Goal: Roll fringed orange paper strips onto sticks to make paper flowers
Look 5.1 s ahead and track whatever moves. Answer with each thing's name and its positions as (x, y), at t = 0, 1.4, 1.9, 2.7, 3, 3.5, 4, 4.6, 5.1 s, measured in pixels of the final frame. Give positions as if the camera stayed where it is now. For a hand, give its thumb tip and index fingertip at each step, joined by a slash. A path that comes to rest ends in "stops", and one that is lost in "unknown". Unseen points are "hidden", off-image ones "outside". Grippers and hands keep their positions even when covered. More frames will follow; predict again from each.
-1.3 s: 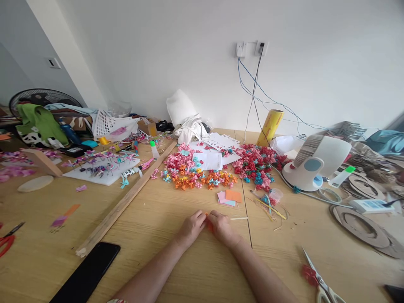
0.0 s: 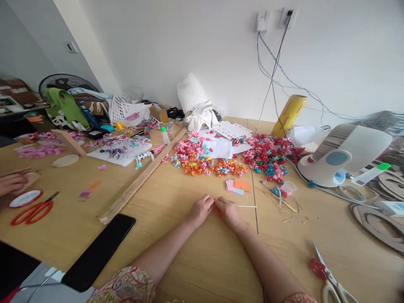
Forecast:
fringed orange paper strip: (217, 208) (215, 208) (216, 208) (216, 209) (216, 211) (217, 202) (215, 200) (219, 209) (218, 212)
thin wooden stick: (235, 205) (236, 211) (237, 211) (237, 211) (238, 210) (233, 193) (230, 191) (237, 206) (239, 210)
left hand: (212, 204)/(213, 205) (212, 202)/(214, 203) (213, 203)/(214, 204) (215, 202)/(214, 204) (215, 202)/(215, 203) (210, 197)/(210, 199) (208, 195)/(208, 198) (214, 201)/(213, 205) (216, 204)/(214, 208)
right hand: (216, 206)/(216, 209) (217, 204)/(215, 204) (216, 207)/(216, 207) (218, 207)/(217, 206) (219, 207)/(217, 206) (222, 200)/(222, 200) (230, 193)/(232, 200) (221, 204)/(219, 202) (220, 206)/(218, 207)

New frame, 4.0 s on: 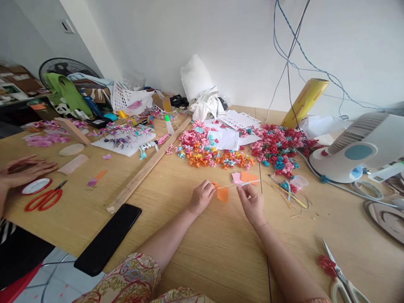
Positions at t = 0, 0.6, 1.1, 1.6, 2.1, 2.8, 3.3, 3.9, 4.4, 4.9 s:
fringed orange paper strip: (222, 193) (225, 202) (224, 205) (224, 206) (227, 204) (224, 204) (226, 206) stops
thin wooden stick: (238, 184) (244, 200) (246, 204) (246, 204) (245, 201) stops
left hand: (214, 188)/(214, 191) (221, 194)/(219, 198) (222, 197)/(220, 201) (222, 199)/(220, 202) (219, 190)/(219, 188) (222, 195)/(221, 196) (221, 195)/(225, 194) (223, 198)/(224, 197) (222, 197)/(221, 199) (222, 199)/(219, 201)
right hand: (238, 187)/(239, 194) (227, 197)/(225, 195) (227, 199)/(224, 200) (226, 200)/(224, 200) (230, 196)/(226, 195) (226, 199)/(222, 197) stops

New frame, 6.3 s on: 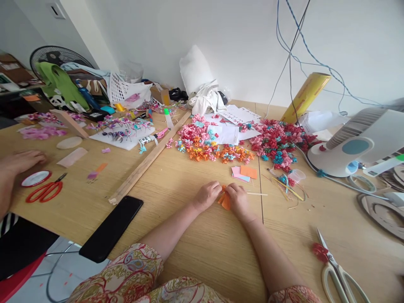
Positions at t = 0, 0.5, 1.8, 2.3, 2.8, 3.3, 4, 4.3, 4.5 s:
fringed orange paper strip: (225, 199) (225, 201) (224, 195) (221, 188) (221, 189) (220, 189) (221, 188) (222, 185) (222, 184)
thin wooden stick: (244, 193) (244, 192) (239, 189) (251, 186) (249, 188) (248, 188) (241, 190) stops
left hand: (222, 190)/(219, 194) (223, 191)/(219, 194) (220, 191)/(225, 186) (216, 185)/(219, 183) (213, 186)/(221, 181) (212, 187)/(218, 184) (213, 187)/(217, 184) (213, 185)/(217, 184) (213, 183)/(219, 181)
right hand: (226, 190)/(223, 190) (226, 191)/(224, 192) (228, 189)/(226, 189) (245, 184)/(243, 184) (244, 184)/(241, 184) (241, 186)/(239, 185) (234, 185)/(231, 184) (234, 186)/(231, 183) (236, 185)/(232, 180)

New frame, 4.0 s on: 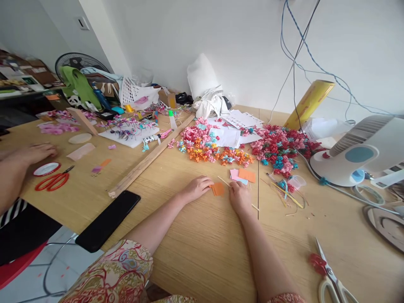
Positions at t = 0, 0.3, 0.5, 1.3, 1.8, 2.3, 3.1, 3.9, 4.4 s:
fringed orange paper strip: (218, 189) (219, 186) (219, 186) (222, 188) (220, 189) (217, 190) (218, 198) stops
thin wooden stick: (238, 193) (238, 193) (237, 194) (238, 193) (238, 193) (238, 193) (238, 194) (236, 204) (236, 203)
left hand: (210, 188)/(214, 185) (209, 185)/(214, 185) (209, 184)/(215, 182) (216, 189)/(223, 186) (214, 189)/(219, 188) (211, 183)/(217, 182) (210, 194)/(211, 195) (209, 204)/(211, 202) (210, 203)/(210, 201)
right hand: (231, 187)/(229, 186) (231, 188)/(229, 185) (233, 187)/(230, 182) (221, 193)/(222, 182) (224, 193)/(219, 193) (224, 192)/(218, 192) (237, 190)/(237, 189) (232, 203)/(228, 202) (231, 201)/(228, 201)

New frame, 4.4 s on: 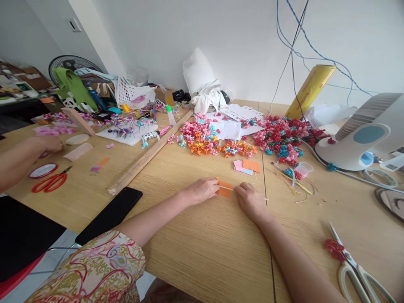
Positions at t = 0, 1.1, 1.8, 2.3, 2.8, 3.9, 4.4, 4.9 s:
left hand: (216, 195)/(216, 193) (221, 190)/(220, 190) (226, 192)/(224, 192) (227, 194)/(225, 193) stops

